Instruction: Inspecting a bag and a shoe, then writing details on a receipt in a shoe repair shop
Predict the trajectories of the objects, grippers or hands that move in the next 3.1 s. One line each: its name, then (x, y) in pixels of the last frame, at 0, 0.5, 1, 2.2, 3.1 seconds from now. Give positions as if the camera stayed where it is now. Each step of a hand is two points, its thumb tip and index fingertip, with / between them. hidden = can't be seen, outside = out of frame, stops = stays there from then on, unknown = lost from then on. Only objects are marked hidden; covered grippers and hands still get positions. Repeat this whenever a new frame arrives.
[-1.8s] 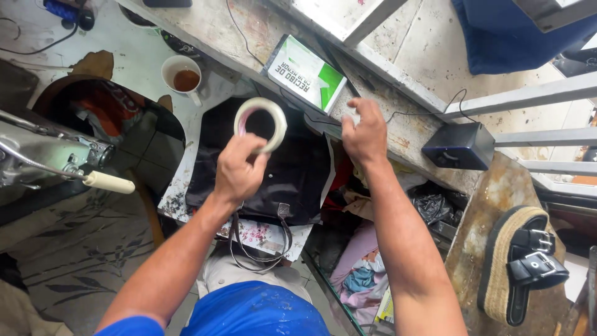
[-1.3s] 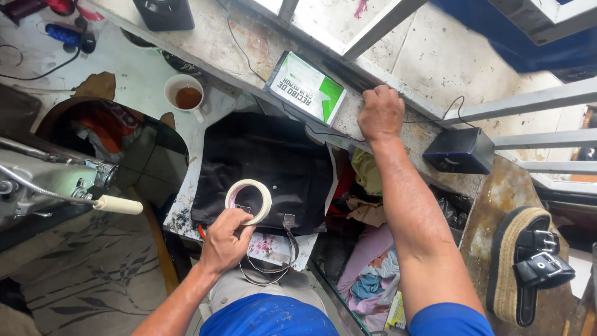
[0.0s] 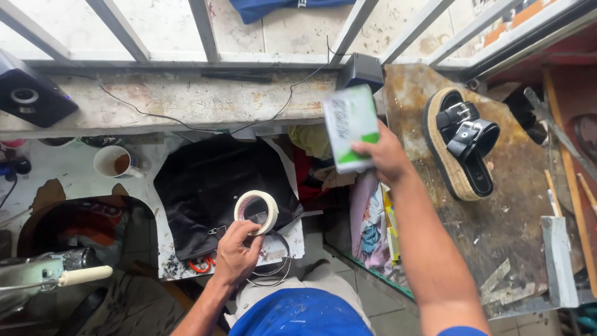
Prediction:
roll of masking tape: (256, 212) (233, 119) (229, 101) hidden hidden
green and white receipt book: (353, 128) (341, 210) (421, 288) (489, 273) (490, 267)
left hand: (260, 235)/(260, 228) (240, 141)/(241, 134) (250, 137)/(242, 118) (475, 290)/(492, 277) (471, 291)/(496, 274)
right hand: (351, 148)/(356, 125) (358, 217)/(349, 197) (432, 317)/(432, 285) (535, 280)/(545, 281) (542, 288)/(549, 291)

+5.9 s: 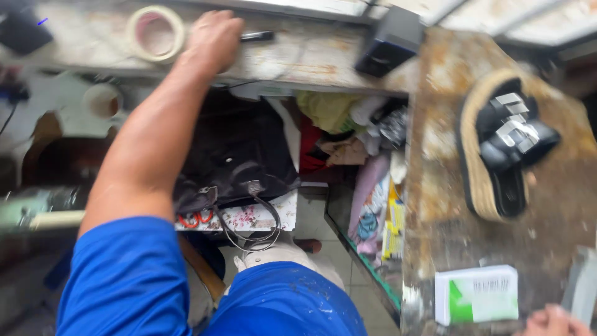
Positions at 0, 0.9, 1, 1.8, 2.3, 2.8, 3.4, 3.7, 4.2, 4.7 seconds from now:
green and white receipt book: (477, 294) (477, 294) (477, 294) (477, 294) (477, 294) (477, 294) (476, 291) (488, 293) (462, 313) (475, 315)
clear ballpoint pen with black cap: (254, 36) (567, 276) (571, 270) (595, 301) (559, 262) (528, 245) outside outside outside outside
black pen: (254, 38) (562, 310) (583, 306) stops
left hand: (228, 37)/(232, 38) (545, 291)/(549, 273) (543, 281)/(551, 266) outside/(513, 331) (465, 333)/(480, 327) (463, 329)/(483, 329) (458, 322)/(487, 318) outside/(491, 335) outside outside/(427, 333)
right hand: (542, 312)/(540, 309) outside outside (569, 321)/(566, 319) (552, 274)/(555, 281) (540, 260)/(546, 264) outside outside outside outside

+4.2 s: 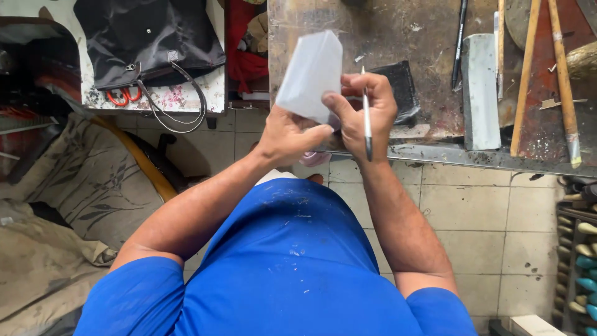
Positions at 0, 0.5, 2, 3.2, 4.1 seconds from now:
green and white receipt book: (312, 77) (335, 95) (339, 99) (332, 96) (329, 93)
clear ballpoint pen with black cap: (367, 114) (432, 134) (365, 160) (381, 119) (374, 109)
left hand: (331, 129)/(320, 104) (266, 124)/(272, 95) (317, 151)/(325, 125) (312, 149)/(322, 124) (310, 148)/(321, 121)
right hand: (322, 94)/(350, 82) (426, 91)/(421, 100) (346, 138)/(368, 127) (347, 102)/(340, 103) (344, 97)/(345, 99)

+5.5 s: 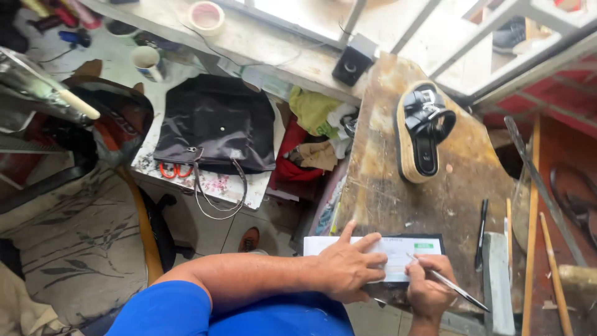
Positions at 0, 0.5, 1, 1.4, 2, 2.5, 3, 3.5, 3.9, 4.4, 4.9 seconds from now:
clear ballpoint pen with black cap: (450, 284) (450, 278) (450, 278) (448, 279) (436, 284) (434, 284) (433, 284) (433, 285) stops

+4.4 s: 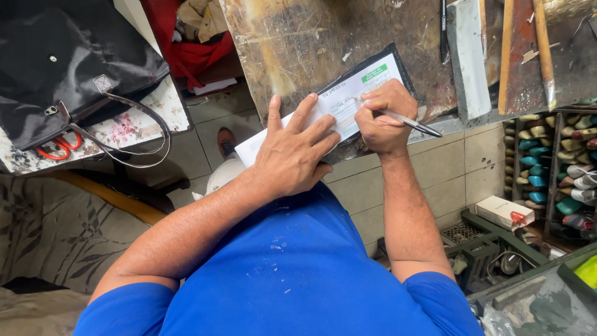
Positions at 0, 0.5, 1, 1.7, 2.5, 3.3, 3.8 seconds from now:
clear ballpoint pen with black cap: (399, 118) (400, 118) (412, 106) (408, 111) (410, 110) stops
right hand: (363, 101)/(369, 109) (362, 103)/(367, 110) (369, 96)/(376, 101) (367, 99)/(374, 107) (372, 97)/(378, 104) (375, 97)/(380, 103) (381, 96)/(382, 101)

